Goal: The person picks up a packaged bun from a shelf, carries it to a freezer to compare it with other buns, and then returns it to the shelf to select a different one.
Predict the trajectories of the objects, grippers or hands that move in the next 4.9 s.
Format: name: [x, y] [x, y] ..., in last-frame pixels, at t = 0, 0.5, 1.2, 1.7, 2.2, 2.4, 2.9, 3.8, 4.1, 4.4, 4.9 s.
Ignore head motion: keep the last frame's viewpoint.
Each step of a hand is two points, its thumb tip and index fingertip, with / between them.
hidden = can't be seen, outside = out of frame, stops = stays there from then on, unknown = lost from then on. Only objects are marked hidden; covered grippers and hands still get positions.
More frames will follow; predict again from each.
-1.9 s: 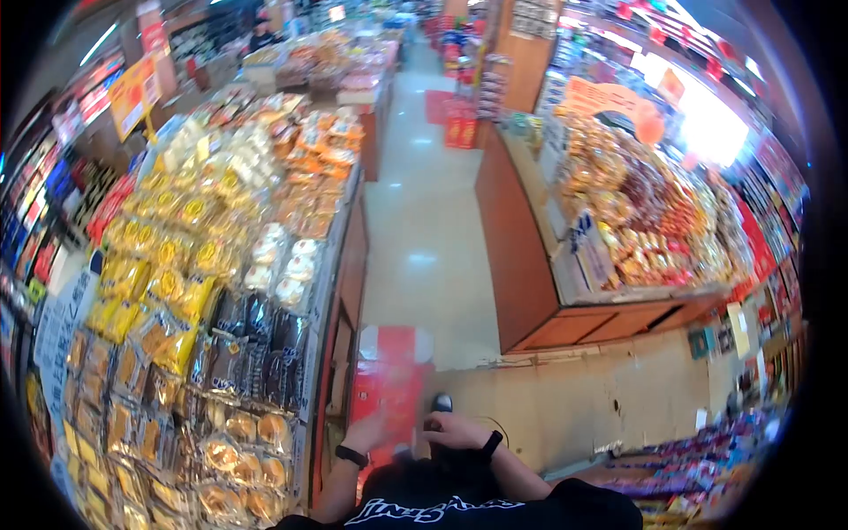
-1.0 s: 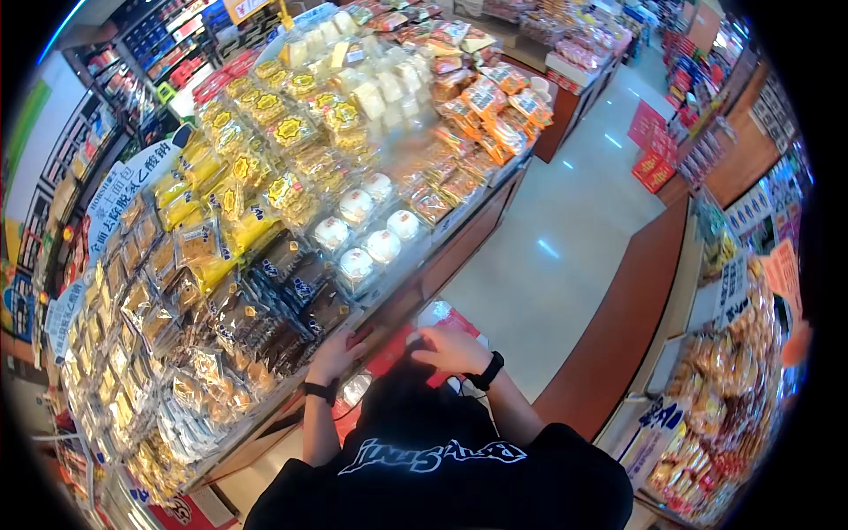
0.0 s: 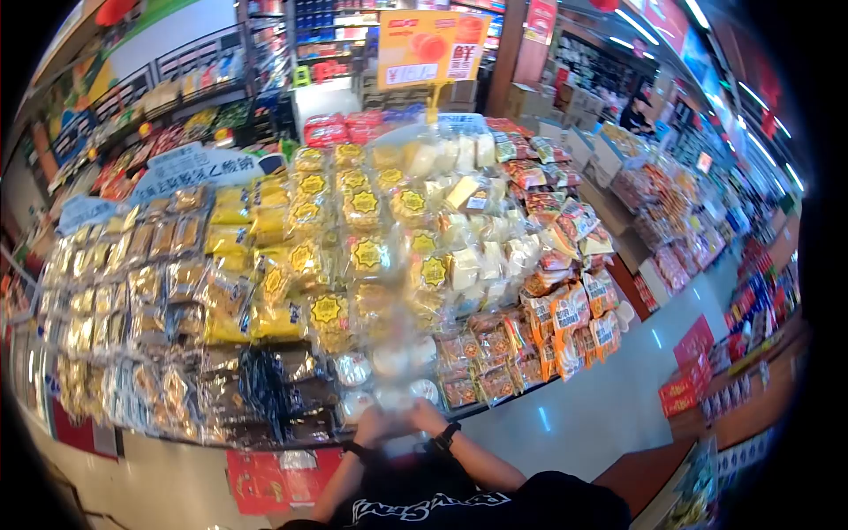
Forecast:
round white bun in clear wrapper: [392, 400] [383, 451] outside outside [138, 502] [135, 480] [120, 465] [76, 459] [69, 450] [66, 452] hidden
left hand: [392, 409]/[382, 410] [367, 446]/[374, 442] outside outside [125, 496]/[131, 494] [119, 476]/[130, 473] [106, 457]/[115, 455] [71, 458]/[75, 458] stops
right hand: [402, 410]/[406, 404] [390, 455]/[389, 444] outside outside [136, 501]/[135, 489] [85, 482]/[74, 457] unknown

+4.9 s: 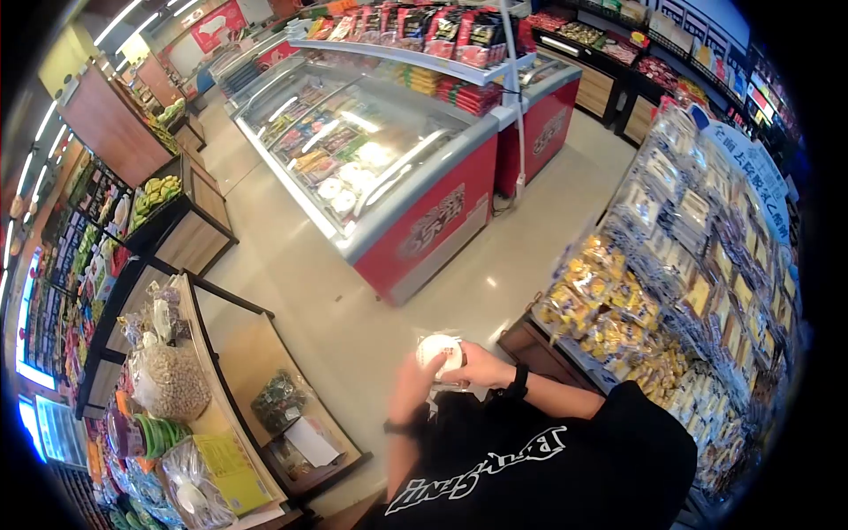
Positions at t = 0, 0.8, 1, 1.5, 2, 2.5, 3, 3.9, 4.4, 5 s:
round white bun in clear wrapper: [440, 354] [312, 252] [317, 222] [353, 184] [344, 196] hidden hidden hidden hidden hidden
left hand: [438, 354]/[436, 347] [316, 260]/[316, 261] [316, 231]/[317, 230] [348, 190]/[348, 186] [358, 182]/[360, 181] [372, 178]/[366, 176] [426, 354]/[429, 347] [565, 456]/[567, 459] [607, 490]/[605, 493] outside
right hand: [441, 376]/[432, 355] [308, 251]/[314, 246] [316, 225]/[322, 217] [349, 192]/[360, 191] [347, 185]/[358, 189] [379, 224]/[392, 227] [419, 386]/[426, 384] [568, 452]/[568, 451] [617, 486]/[613, 484] outside

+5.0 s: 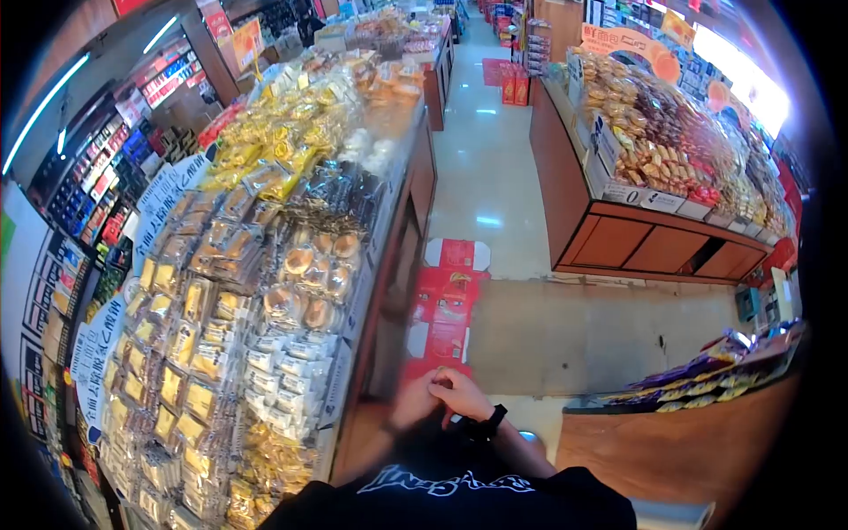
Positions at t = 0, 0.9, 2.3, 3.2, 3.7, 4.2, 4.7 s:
round white bun in clear wrapper: hidden [370, 143] [365, 144] [389, 142] [434, 180] [492, 248] [509, 360]
left hand: [446, 385]/[447, 375] [445, 223]/[450, 223] [376, 144]/[366, 155] [385, 154]/[386, 168] [429, 196]/[427, 206] [487, 273]/[486, 282] [505, 375]/[504, 381]
right hand: [430, 387]/[432, 381] [439, 220]/[440, 221] [378, 162]/[378, 162] [396, 148]/[388, 154] [432, 187]/[427, 206] [489, 255]/[491, 269] [511, 346]/[513, 363]

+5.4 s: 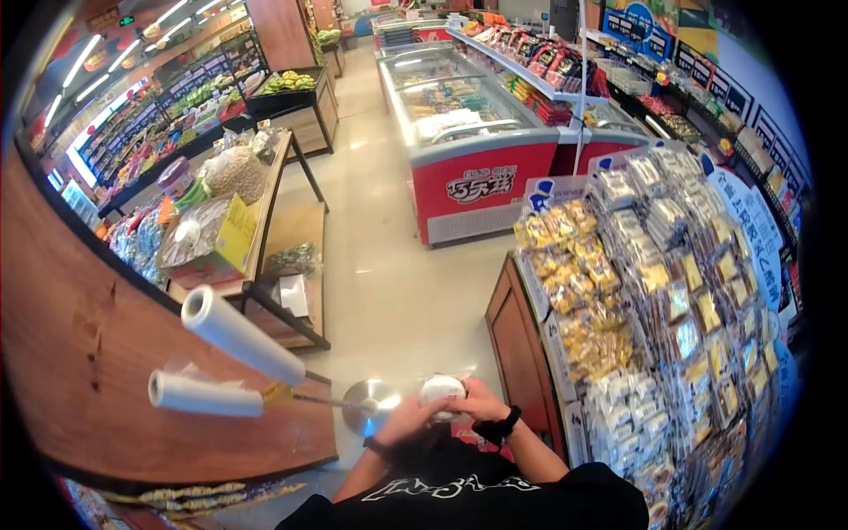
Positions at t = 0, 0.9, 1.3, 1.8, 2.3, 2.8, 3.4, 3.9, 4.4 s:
round white bun in clear wrapper: [443, 395] [373, 207] [366, 158] [408, 135] [429, 141] [430, 125] hidden hidden hidden
left hand: [446, 397]/[443, 401] [373, 197]/[371, 204] [367, 152]/[365, 160] [400, 133]/[399, 137] [425, 136]/[423, 139] [432, 123]/[431, 118] [440, 207]/[453, 207] [422, 273]/[432, 283] [487, 374]/[495, 382]
right hand: [442, 401]/[435, 388] [373, 207]/[367, 206] [366, 154]/[365, 157] [404, 129]/[406, 130] [423, 127]/[426, 134] [440, 134]/[440, 139] [437, 210]/[435, 215] [422, 277]/[412, 279] [471, 376]/[460, 378]

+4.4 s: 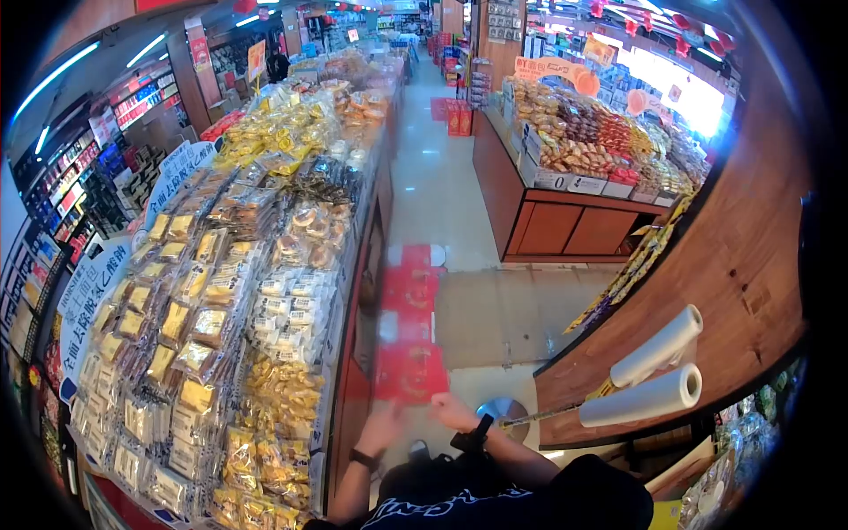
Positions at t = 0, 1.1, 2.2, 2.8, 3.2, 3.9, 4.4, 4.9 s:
round white bun in clear wrapper: hidden [335, 151] [335, 151] [335, 151] [337, 153] [353, 147] [390, 178] [429, 225]
left hand: [409, 409]/[402, 401] [437, 229]/[432, 228] [381, 145]/[374, 149] [344, 143]/[343, 150] [338, 154]/[339, 160] [353, 141]/[347, 150] [391, 176]/[387, 187] [426, 227]/[424, 237]
right hand: [425, 410]/[436, 410] [436, 229]/[443, 235] [377, 150]/[377, 154] [348, 141]/[345, 143] [343, 150]/[341, 151] [356, 145]/[346, 150] [393, 174]/[385, 181] [429, 221]/[428, 234]

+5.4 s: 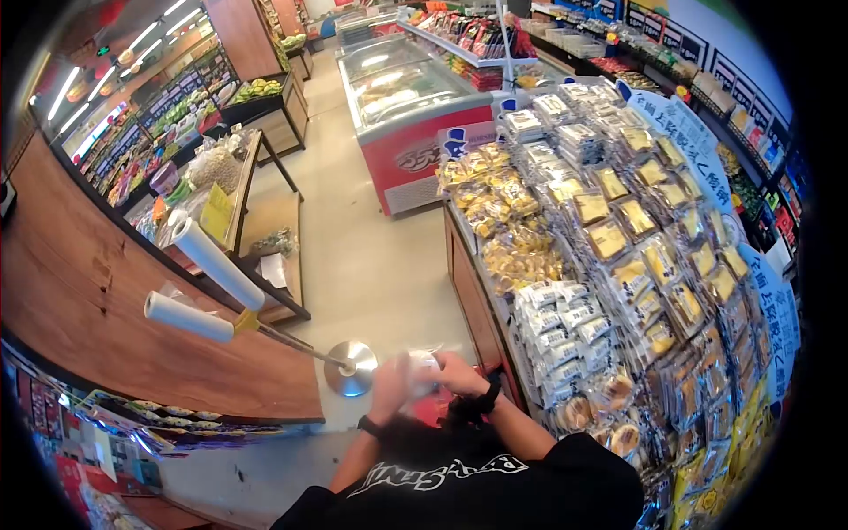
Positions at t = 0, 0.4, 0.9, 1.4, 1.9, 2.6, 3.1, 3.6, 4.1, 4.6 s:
round white bun in clear wrapper: [420, 370] [387, 312] [335, 193] [298, 172] [287, 137] [304, 106] [336, 92] [364, 90] [402, 93] [410, 102]
left hand: [412, 364]/[406, 352] [378, 298]/[382, 308] [336, 190]/[339, 191] [299, 164]/[300, 168] [287, 138]/[289, 141] [305, 107]/[308, 109] [336, 94]/[340, 98] [361, 92]/[364, 94] [396, 93]/[402, 93] [403, 104]/[410, 99]
right hand: [417, 374]/[415, 370] [385, 314]/[387, 315] [337, 200]/[335, 198] [303, 180]/[301, 182] [287, 139]/[285, 143] [305, 106]/[307, 106] [336, 90]/[339, 91] [363, 93]/[367, 96] [365, 101]/[369, 105] [359, 107]/[364, 109]

